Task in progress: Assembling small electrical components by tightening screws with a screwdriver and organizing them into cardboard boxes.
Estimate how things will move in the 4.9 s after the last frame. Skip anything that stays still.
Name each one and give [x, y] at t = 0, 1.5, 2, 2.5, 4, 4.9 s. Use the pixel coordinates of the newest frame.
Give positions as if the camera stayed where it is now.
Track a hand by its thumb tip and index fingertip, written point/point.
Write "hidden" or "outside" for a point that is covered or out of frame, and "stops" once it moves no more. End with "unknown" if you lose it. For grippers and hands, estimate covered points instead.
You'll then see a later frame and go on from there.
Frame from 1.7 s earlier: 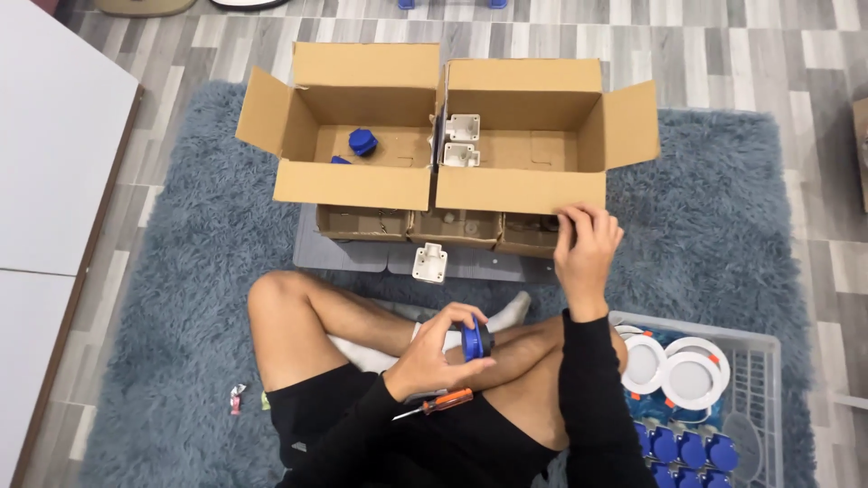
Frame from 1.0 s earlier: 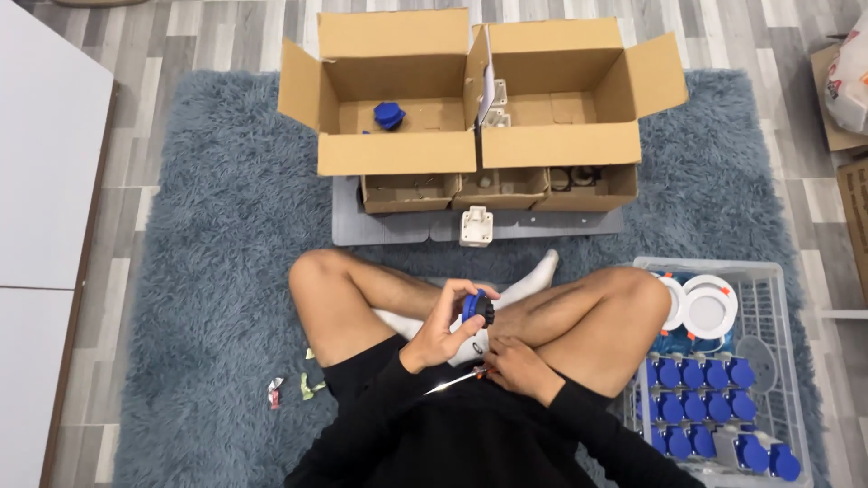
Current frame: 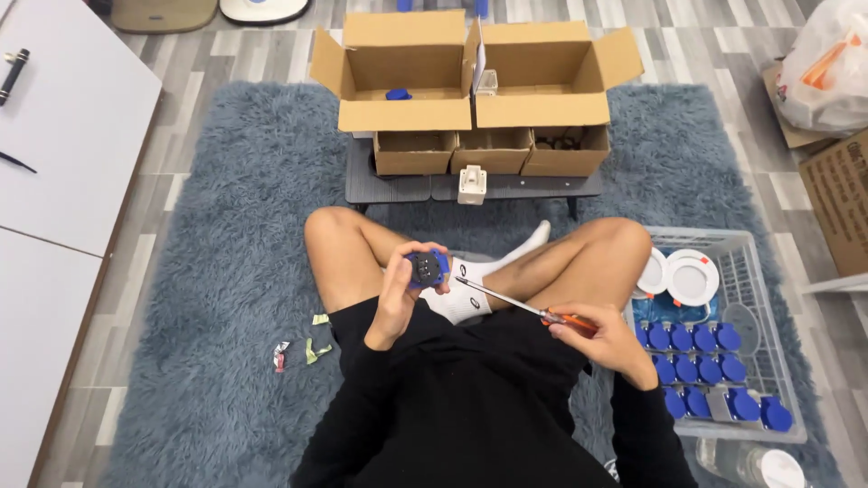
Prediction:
blue and black lidded socket: [427, 268] [448, 284] [446, 286] [443, 289] [424, 287] [423, 286]
orange-handled screwdriver: [534, 310] [553, 332] [541, 322] [528, 323] [515, 323] [513, 327]
left hand: [404, 260]/[426, 248] [476, 279]/[471, 277] [470, 278]/[465, 279] [465, 276]/[458, 285] [453, 270]/[441, 287] [452, 270]/[444, 284]
right hand: [550, 332]/[544, 313] [560, 333]/[563, 316] [554, 331]/[558, 314] [540, 336]/[541, 317] [528, 340]/[526, 321] [525, 344]/[524, 323]

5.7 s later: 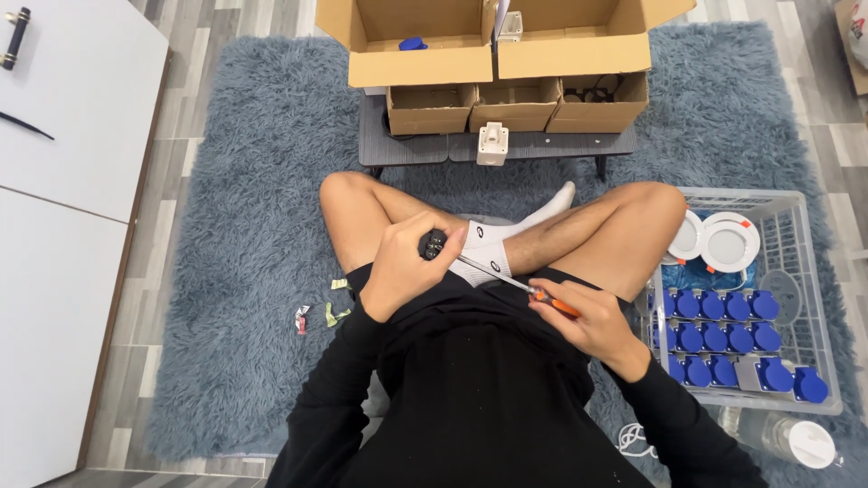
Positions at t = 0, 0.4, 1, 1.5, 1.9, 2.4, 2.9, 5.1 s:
blue and black lidded socket: [434, 245] [432, 244] [425, 248] [429, 247] [416, 244] [437, 250] [428, 237] hidden
orange-handled screwdriver: [523, 287] [525, 288] [516, 294] [517, 292] [508, 294] [512, 297] [523, 294] [516, 322]
left hand: [466, 232]/[450, 243] [467, 231]/[450, 242] [460, 232]/[442, 248] [465, 231]/[448, 247] [448, 224]/[439, 241] [464, 229]/[460, 251] [464, 225]/[447, 231] [354, 427]/[404, 371]
right hand: [534, 304]/[531, 281] [534, 305]/[533, 285] [534, 312]/[529, 293] [525, 309]/[526, 285] [524, 313]/[518, 293] [523, 314]/[520, 290] [536, 313]/[533, 292] [533, 325]/[526, 336]

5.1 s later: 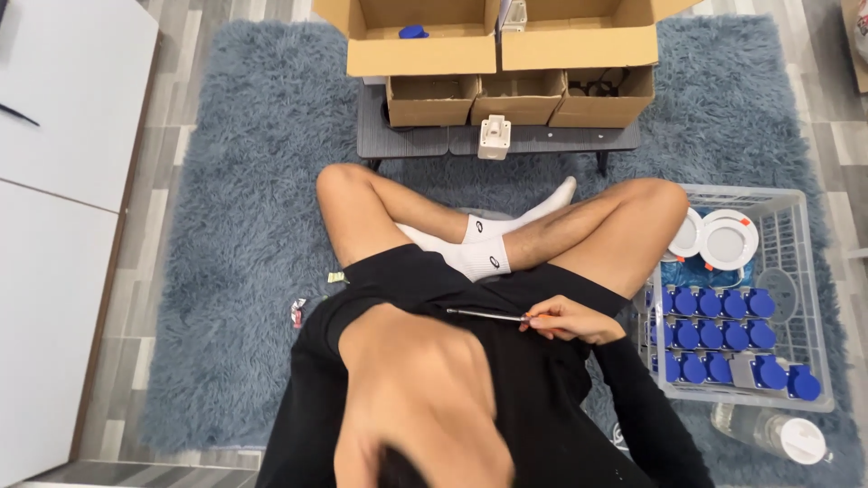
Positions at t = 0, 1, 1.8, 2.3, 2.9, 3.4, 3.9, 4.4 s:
blue and black lidded socket: hidden outside [496, 385] [481, 246] [486, 249] [493, 259] [502, 268] [509, 273]
orange-handled screwdriver: [515, 319] [516, 321] [535, 319] [513, 306] stops
left hand: [352, 423]/[402, 367] outside outside/[551, 420] [508, 279]/[508, 228] [475, 223]/[506, 222] [481, 229]/[512, 237] [487, 236]/[521, 266] [493, 244]/[514, 287]
right hand: [532, 322]/[524, 333] [538, 323]/[528, 330] [532, 327]/[522, 318] [519, 316]/[524, 309] [511, 266]/[511, 237] [483, 276]/[492, 231] [506, 289]/[508, 247] [550, 241]/[527, 252]

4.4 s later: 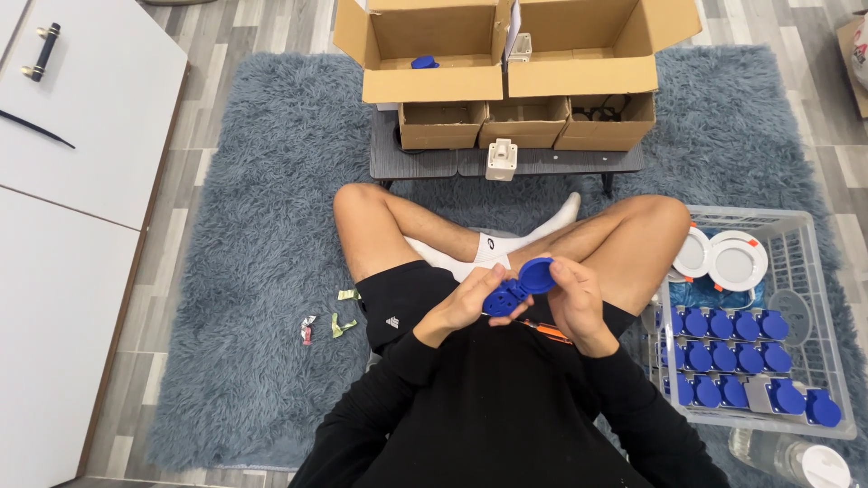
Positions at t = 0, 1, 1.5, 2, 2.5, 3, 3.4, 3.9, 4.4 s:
blue and black lidded socket: [515, 291] [507, 265] [512, 276] [510, 278] [512, 277] [513, 274] [521, 274] [516, 274] [487, 187]
left hand: [500, 262]/[521, 305] [518, 291]/[508, 238] [523, 300]/[523, 254] [500, 274]/[517, 252] [521, 302]/[517, 247] [499, 274]/[517, 242] [512, 289]/[518, 241] [518, 297]/[518, 239] [504, 205]/[496, 153]
right hand: [556, 261]/[533, 271] [507, 301]/[525, 247] [519, 283]/[523, 248] [517, 296]/[510, 281] [509, 295]/[519, 267] [509, 300]/[527, 269] [511, 299]/[532, 267] [507, 299]/[530, 264] [534, 272]/[549, 239]

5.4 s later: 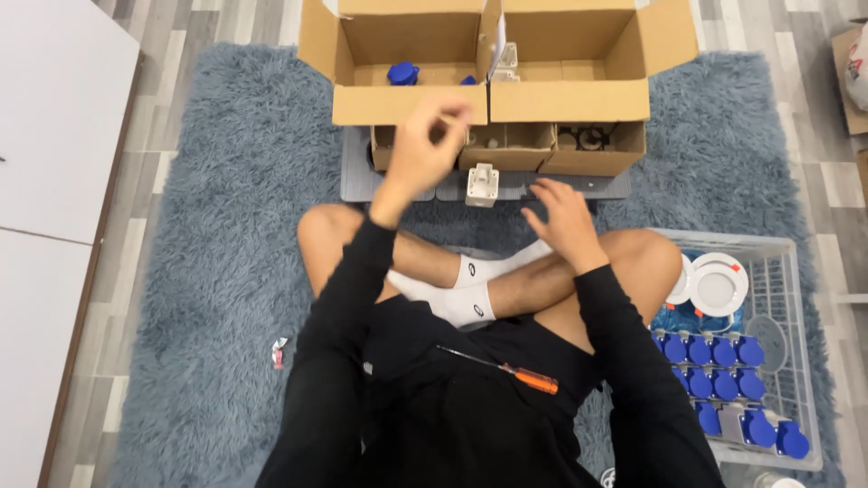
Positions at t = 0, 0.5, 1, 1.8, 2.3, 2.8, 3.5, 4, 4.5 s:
white plastic socket housing: [481, 186] [481, 186] [481, 186] [481, 186] [481, 186] [481, 186] [483, 198] [483, 206] [487, 205]
left hand: [463, 119]/[468, 108] [437, 215]/[387, 190] [473, 206]/[455, 188] [554, 255]/[562, 242] [475, 278]/[499, 254] [475, 214]/[458, 184] [498, 220]/[468, 183] [500, 222]/[475, 192] [496, 225]/[485, 189]
right hand: [528, 212]/[534, 190] [522, 207]/[524, 187] [523, 204]/[525, 188] [527, 209]/[529, 192] [535, 214]/[536, 202] [535, 212]/[541, 194] [534, 214]/[526, 203] [518, 206]/[519, 198] [514, 196]/[511, 191]

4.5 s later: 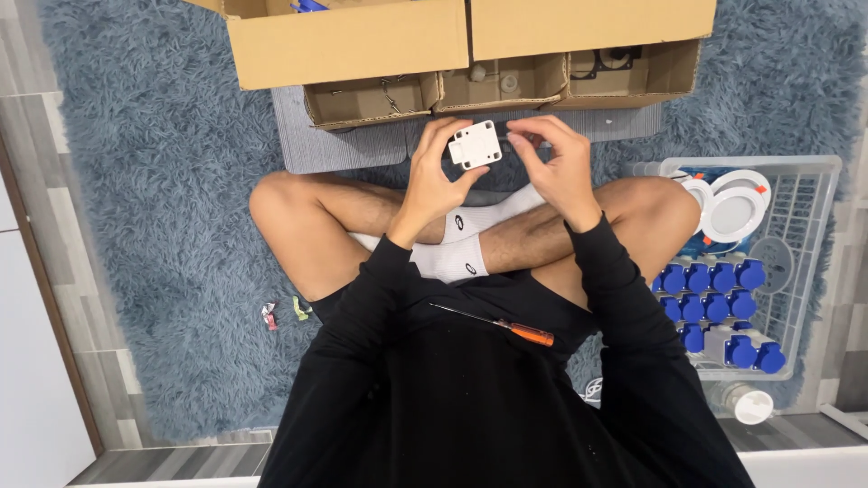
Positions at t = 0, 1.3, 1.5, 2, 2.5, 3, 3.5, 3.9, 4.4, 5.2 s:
right hand: [511, 134]/[507, 129] [472, 134]/[463, 132] stops

